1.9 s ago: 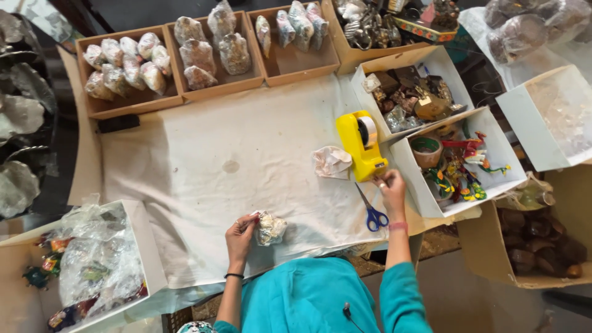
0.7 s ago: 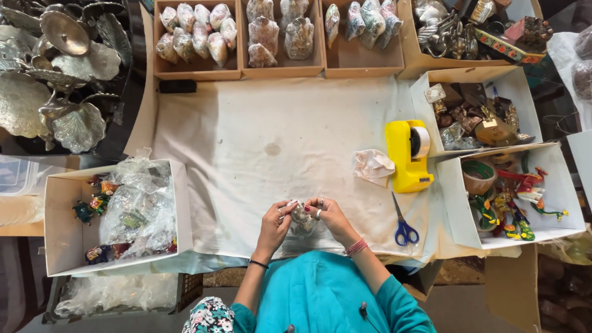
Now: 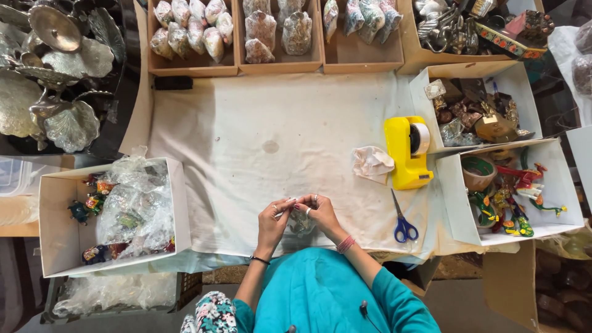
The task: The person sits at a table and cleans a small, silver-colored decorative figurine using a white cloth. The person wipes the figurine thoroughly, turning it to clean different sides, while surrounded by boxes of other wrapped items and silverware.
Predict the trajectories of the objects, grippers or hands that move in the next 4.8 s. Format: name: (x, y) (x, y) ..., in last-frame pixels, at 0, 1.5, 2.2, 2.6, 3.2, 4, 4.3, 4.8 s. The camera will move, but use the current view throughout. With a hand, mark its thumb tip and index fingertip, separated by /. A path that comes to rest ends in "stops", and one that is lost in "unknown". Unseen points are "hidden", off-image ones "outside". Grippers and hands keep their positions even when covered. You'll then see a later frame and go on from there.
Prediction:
bubble-wrapped figurine: (301, 221) (300, 225) (304, 224) (299, 222) (303, 203) (301, 203) (302, 207) (302, 212)
left hand: (289, 207)/(293, 199) (290, 209)/(292, 201) (265, 199)/(278, 192) (288, 207)/(314, 210) (284, 213)/(289, 200) (298, 229)/(291, 210) (299, 231)/(293, 213) (304, 233)/(297, 214)
right hand: (299, 205)/(297, 203) (296, 215)/(302, 201) (301, 217)/(297, 204) (301, 212)/(300, 195) (309, 206)/(310, 183) (334, 213)/(340, 196) (321, 217)/(314, 211) (322, 214)/(314, 210)

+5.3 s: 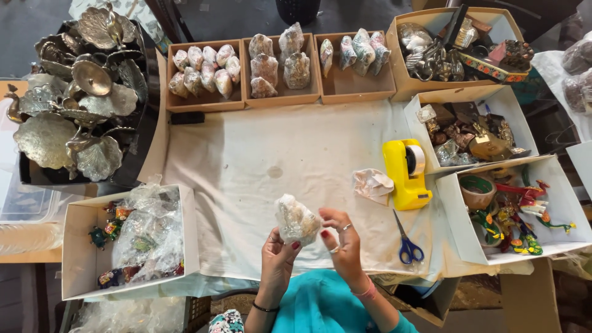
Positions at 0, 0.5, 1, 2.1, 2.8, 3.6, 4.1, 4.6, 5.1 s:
bubble-wrapped figurine: (298, 220) (304, 207) (325, 154) (298, 68) (297, 68) (293, 58) stops
left hand: (296, 242)/(291, 225) (301, 230)/(293, 213) (293, 213)/(276, 200) (296, 223)/(280, 209) (300, 226)/(283, 213) (297, 220)/(279, 206) (298, 222)/(281, 209) (301, 225)/(283, 211) (300, 230)/(283, 217)
right hand: (321, 230)/(323, 211) (307, 229)/(315, 199) (331, 178)/(334, 167) (304, 92)/(313, 80) (310, 92)/(312, 83) (294, 87)/(306, 70) (299, 70)/(312, 55) (298, 62)/(305, 52) (296, 50)/(310, 33)

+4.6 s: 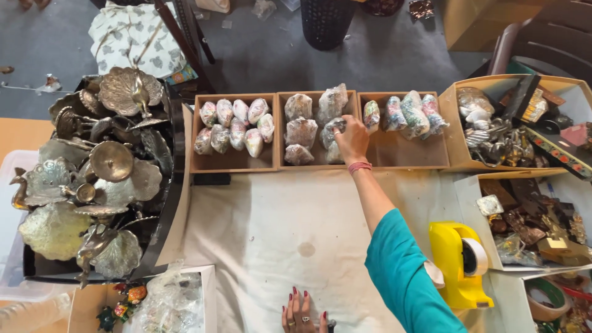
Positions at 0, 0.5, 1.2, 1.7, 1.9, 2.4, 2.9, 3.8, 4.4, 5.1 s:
flat golden-brown ornament: (556, 251) (556, 251) (556, 251) (556, 251) (556, 251) (556, 251) (556, 251) (556, 251) (497, 194) (554, 223)
left hand: (324, 311)/(306, 294) (322, 312)/(304, 295) (323, 309)/(304, 294) (319, 310)/(301, 293) (320, 310)/(301, 293) (322, 308)/(303, 293) (338, 304)/(318, 289) (338, 315)/(316, 302) (300, 320)/(281, 310) (335, 316)/(321, 300)
right hand: (334, 128)/(343, 117) (333, 115)/(350, 97) (328, 107)/(334, 91) (288, 135)/(298, 109) (287, 139)/(297, 112) (325, 164)/(324, 157) (374, 313)/(374, 310) (472, 207)/(492, 192) (489, 199)/(509, 188) (504, 197)/(497, 177)

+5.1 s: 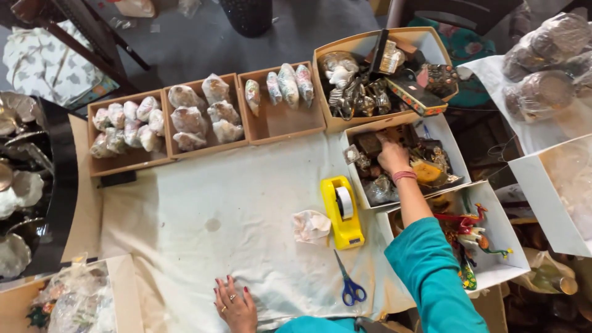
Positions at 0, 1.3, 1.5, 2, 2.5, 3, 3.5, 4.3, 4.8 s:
silver figurine: hidden (379, 183) (320, 210) (230, 283) (225, 277) (201, 236) (205, 257) stops
white cloth: (312, 227) (312, 227) (312, 227) (312, 227) (312, 227) (283, 240) (162, 263) (153, 268) (162, 266)
left hand: (245, 289)/(228, 277) (246, 291)/(225, 278) (246, 291)/(224, 278) (208, 275)/(226, 270) (221, 294)/(235, 287) (203, 257)/(211, 248) (198, 263)/(214, 265) (192, 267)/(206, 262) (200, 266)/(207, 268)
right hand: (385, 151)/(379, 134) (395, 172)/(380, 161) (326, 208)/(317, 195) (238, 297)/(215, 279) (231, 278)/(228, 254) (284, 243)/(284, 226) (190, 261)/(178, 251) (179, 272)/(180, 245) (174, 281)/(185, 244)

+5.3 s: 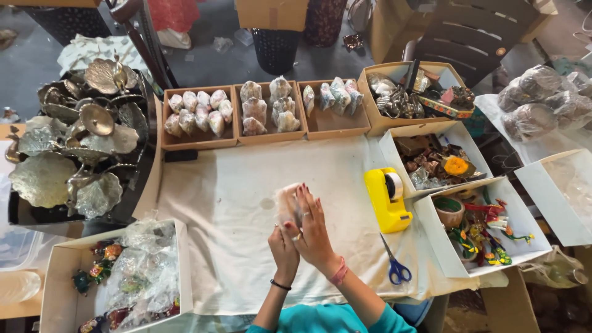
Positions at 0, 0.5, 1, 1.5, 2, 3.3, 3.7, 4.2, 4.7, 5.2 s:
silver figurine: (290, 218) (282, 207) (282, 209) (290, 212) (281, 211) (299, 218) (302, 228) (290, 221) (294, 231) (290, 235)
white cloth: (286, 202) (289, 207) (313, 208) (297, 210) (304, 219) (317, 209) (315, 207) (320, 203) (295, 198) (295, 201)
left hand: (286, 223)/(293, 226) (278, 221)/(289, 229) (272, 217)/(286, 224) (278, 221)/(291, 227) (271, 220)/(284, 228) (291, 224)/(302, 227) (290, 225)/(316, 234) (275, 224)/(303, 229) (280, 234)/(300, 241) (271, 235)/(294, 238)
right hand: (287, 222)/(302, 189) (286, 224)/(300, 194) (319, 207)/(311, 206) (298, 217)/(296, 213) (306, 217)/(304, 212) (318, 206)/(317, 203) (322, 207)/(322, 205) (333, 207)/(332, 197) (302, 231)/(294, 207) (300, 228)/(293, 216)

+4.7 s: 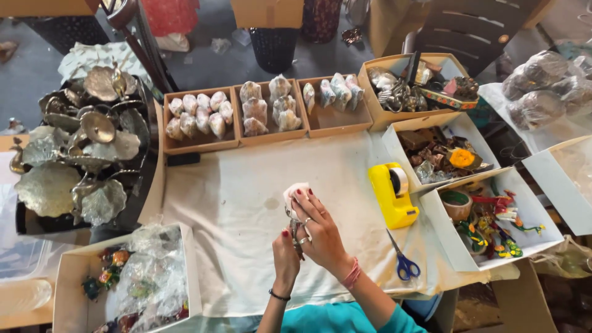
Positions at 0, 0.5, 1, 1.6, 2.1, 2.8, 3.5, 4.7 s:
silver figurine: (296, 227) (292, 232) (285, 210) (276, 218) (268, 219) (273, 224) (279, 219) (268, 209)
white cloth: (295, 194) (295, 197) (292, 221) (287, 229) (310, 227) (312, 231) (300, 220) (282, 222)
left hand: (283, 231)/(303, 237) (274, 232)/(297, 234) (271, 231)/(295, 228) (270, 236)/(290, 222) (269, 230)/(283, 227) (301, 232)/(295, 240) (281, 227)/(298, 227) (248, 193)/(261, 196)
right hand: (304, 228)/(294, 203) (302, 224)/(294, 212) (297, 239)/(291, 232) (290, 252)/(283, 245) (323, 223)/(314, 215) (320, 225)/(318, 215) (314, 222)/(315, 219) (289, 234)/(287, 228)

